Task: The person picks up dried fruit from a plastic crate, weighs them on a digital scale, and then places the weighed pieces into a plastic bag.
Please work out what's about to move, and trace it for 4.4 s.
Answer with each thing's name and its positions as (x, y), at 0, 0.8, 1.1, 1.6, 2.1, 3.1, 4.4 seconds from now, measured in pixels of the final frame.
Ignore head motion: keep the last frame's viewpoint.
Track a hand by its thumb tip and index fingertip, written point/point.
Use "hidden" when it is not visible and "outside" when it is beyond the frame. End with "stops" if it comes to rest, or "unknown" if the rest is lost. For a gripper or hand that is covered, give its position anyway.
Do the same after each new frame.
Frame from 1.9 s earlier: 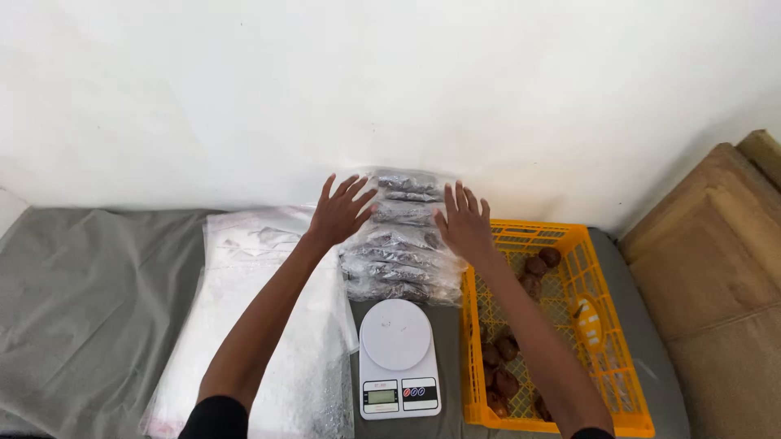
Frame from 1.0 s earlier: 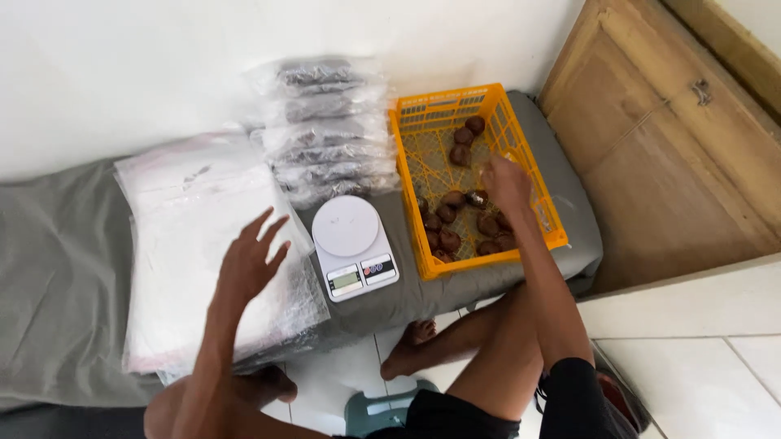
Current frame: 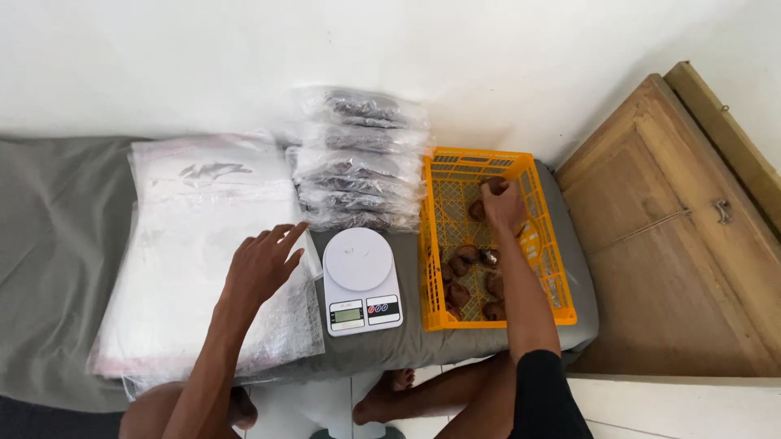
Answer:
round brown dried fruit: (492, 187) (374, 241) (352, 241) (348, 244) stops
round brown dried fruit: (503, 184) (503, 184) (503, 184) (503, 184) (503, 184) (495, 186) (460, 212)
left hand: (299, 252)/(303, 228) (370, 278)/(361, 218) (361, 258)/(357, 221) (352, 259)/(346, 235) (353, 264)/(345, 235) (351, 272)/(354, 223) (386, 247)/(379, 210)
right hand: (486, 186)/(499, 191) (384, 229)/(382, 236) (366, 236)/(371, 233) (445, 214)/(448, 210) (490, 210)/(495, 209) (506, 195)/(499, 175) (474, 195)/(450, 215)

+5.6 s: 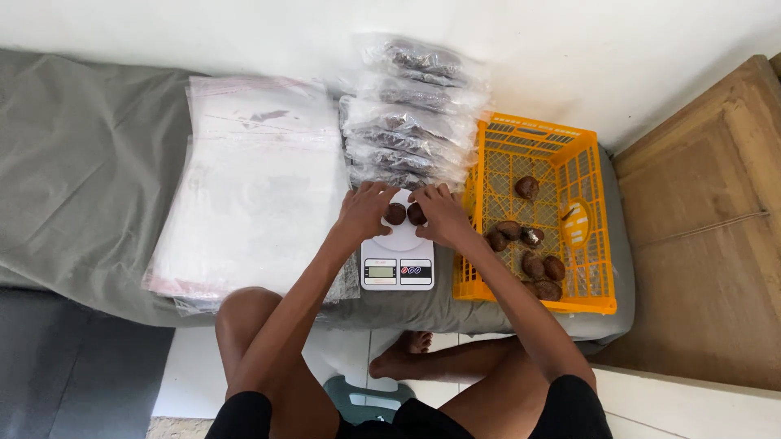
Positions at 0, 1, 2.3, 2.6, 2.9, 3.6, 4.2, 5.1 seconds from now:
round brown dried fruit: hidden (487, 224) (507, 203) (492, 208) (451, 208) (403, 189) (403, 235) (398, 232)
left hand: (388, 233)/(398, 189) (393, 210)/(393, 162) (414, 191)/(414, 158) (438, 230)/(438, 186) (443, 238)/(439, 192) (401, 207)/(385, 176) (395, 250)/(411, 225) (381, 253)/(409, 233)
right hand: (421, 231)/(413, 200) (543, 187)/(546, 173) (511, 208)/(512, 187) (500, 219)/(496, 191) (454, 214)/(451, 195) (472, 201)/(469, 195) (458, 219)/(460, 214) (452, 226)/(456, 221)

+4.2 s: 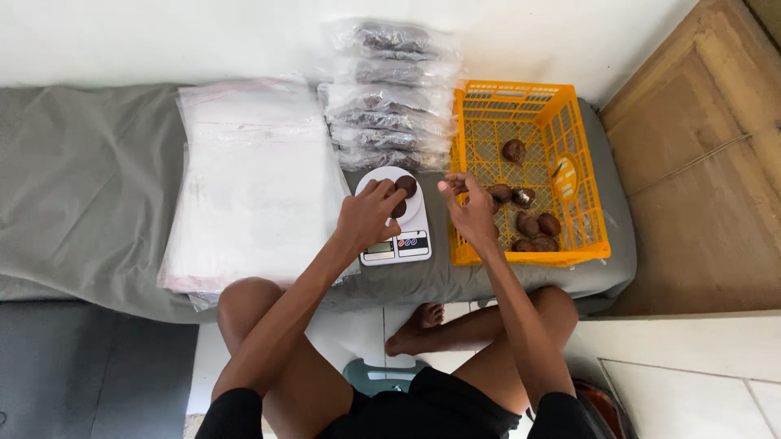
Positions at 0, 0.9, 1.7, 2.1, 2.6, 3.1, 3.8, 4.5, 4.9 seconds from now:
clear plastic bag: (254, 189) (254, 189) (264, 195) (265, 197) (290, 215) (327, 251) (364, 264) (382, 249) (277, 206)
left hand: (390, 222)/(402, 196) (379, 229)/(403, 205) (288, 203)/(255, 189) (274, 204)/(263, 184) (261, 232)/(246, 197) (190, 260)/(146, 234) (274, 222)/(299, 184) (284, 203)/(324, 174) (144, 150)/(147, 167)
right hand: (444, 182)/(447, 179) (440, 190)/(443, 185) (435, 193)/(440, 187) (434, 200)/(439, 194) (376, 218)/(386, 184) (298, 212)/(323, 205) (277, 227)/(307, 235) (275, 198)/(295, 190) (313, 109)/(324, 110)

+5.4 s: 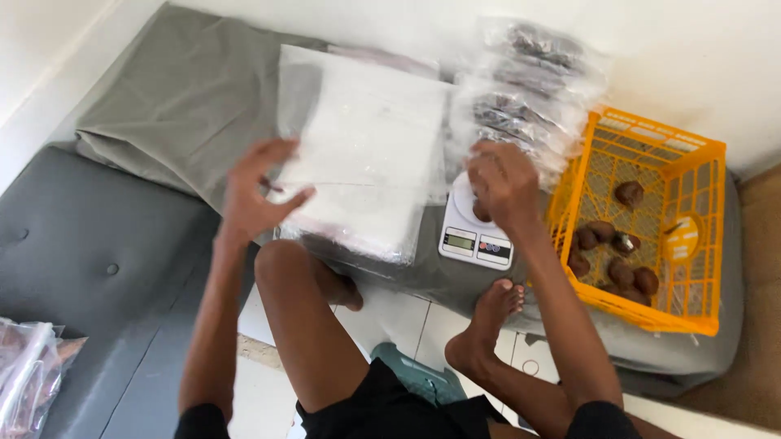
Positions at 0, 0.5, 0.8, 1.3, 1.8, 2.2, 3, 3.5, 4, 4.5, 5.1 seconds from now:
clear plastic bag: (364, 132) (369, 139) (370, 151) (371, 151) (371, 150) (373, 157) (378, 172) (376, 170) (379, 165) stops
left hand: (316, 191)/(299, 145) (329, 204)/(312, 173) (327, 201)/(320, 183) (304, 191)/(307, 177) (311, 189)/(304, 177) (320, 186)/(325, 182) (319, 202)/(324, 209) (318, 203)/(316, 211) (322, 205)/(316, 203) (319, 194)/(308, 185) (328, 200)/(321, 189)
right hand: (467, 160)/(473, 169) (405, 213)/(420, 197) (387, 226)/(398, 200) (424, 206)/(422, 193) (430, 186)/(432, 180) (428, 195)/(426, 187) (445, 220)/(440, 222) (450, 218)/(450, 226) (447, 214)/(443, 203) (438, 195)/(450, 194) (440, 206)/(440, 191)

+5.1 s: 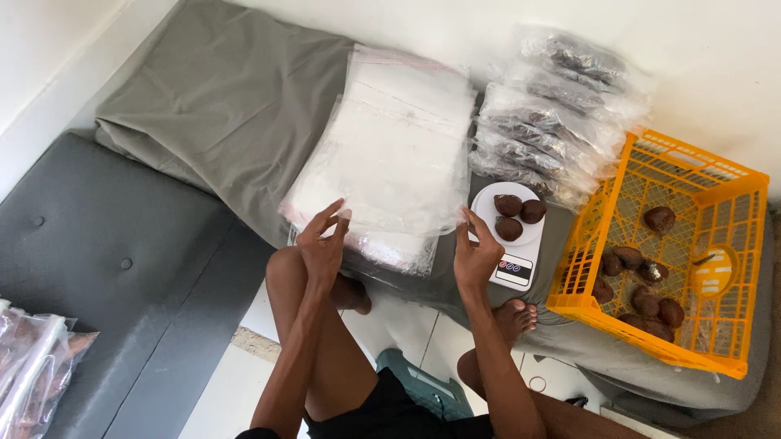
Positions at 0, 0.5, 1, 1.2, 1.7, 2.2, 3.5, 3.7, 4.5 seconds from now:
clear plastic bag: (403, 177) (396, 192) (399, 203) (397, 204) (403, 195) (403, 191) (394, 214) (398, 216) (404, 204)
left hand: (348, 213)/(342, 201) (347, 211)/(356, 210) (338, 214)/(341, 221) (328, 209)/(329, 218) (364, 234)/(347, 230) (345, 211)/(330, 204) (334, 209)/(345, 213) (333, 211)/(341, 219) (363, 235)/(347, 229)
right hand: (463, 224)/(464, 210) (446, 218)/(441, 214) (461, 232)/(451, 232) (469, 229)/(461, 234) (463, 225)/(482, 234) (473, 226)/(485, 220) (454, 227)/(448, 227) (461, 226)/(455, 229) (462, 223)/(472, 228)

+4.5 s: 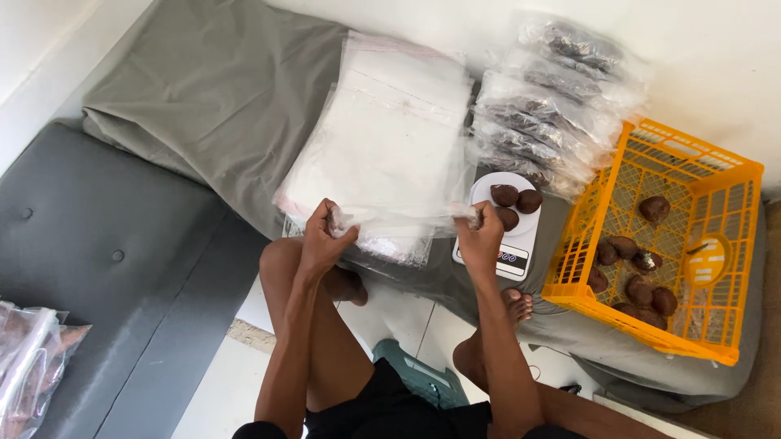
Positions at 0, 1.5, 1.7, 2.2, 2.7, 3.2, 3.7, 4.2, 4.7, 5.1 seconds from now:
clear plastic bag: (400, 195) (390, 208) (387, 216) (391, 225) (386, 217) (379, 224) (380, 229) (389, 214) (390, 201) (403, 197)
left hand: (358, 226)/(342, 220) (339, 210)/(343, 204) (333, 208)/(341, 207) (323, 208)/(332, 212) (319, 195)/(315, 214) (308, 191)/(313, 217) (310, 198)/(318, 218) (336, 215)/(326, 211) (341, 204)/(325, 187) (364, 200)/(343, 183)
right hand: (459, 214)/(468, 219) (444, 212)/(441, 205) (446, 219)/(443, 212) (460, 226)/(455, 227) (454, 225)/(454, 220) (439, 239)/(440, 236) (446, 249)/(448, 242) (443, 238)/(450, 230) (447, 215)/(455, 203) (460, 212)/(473, 199)

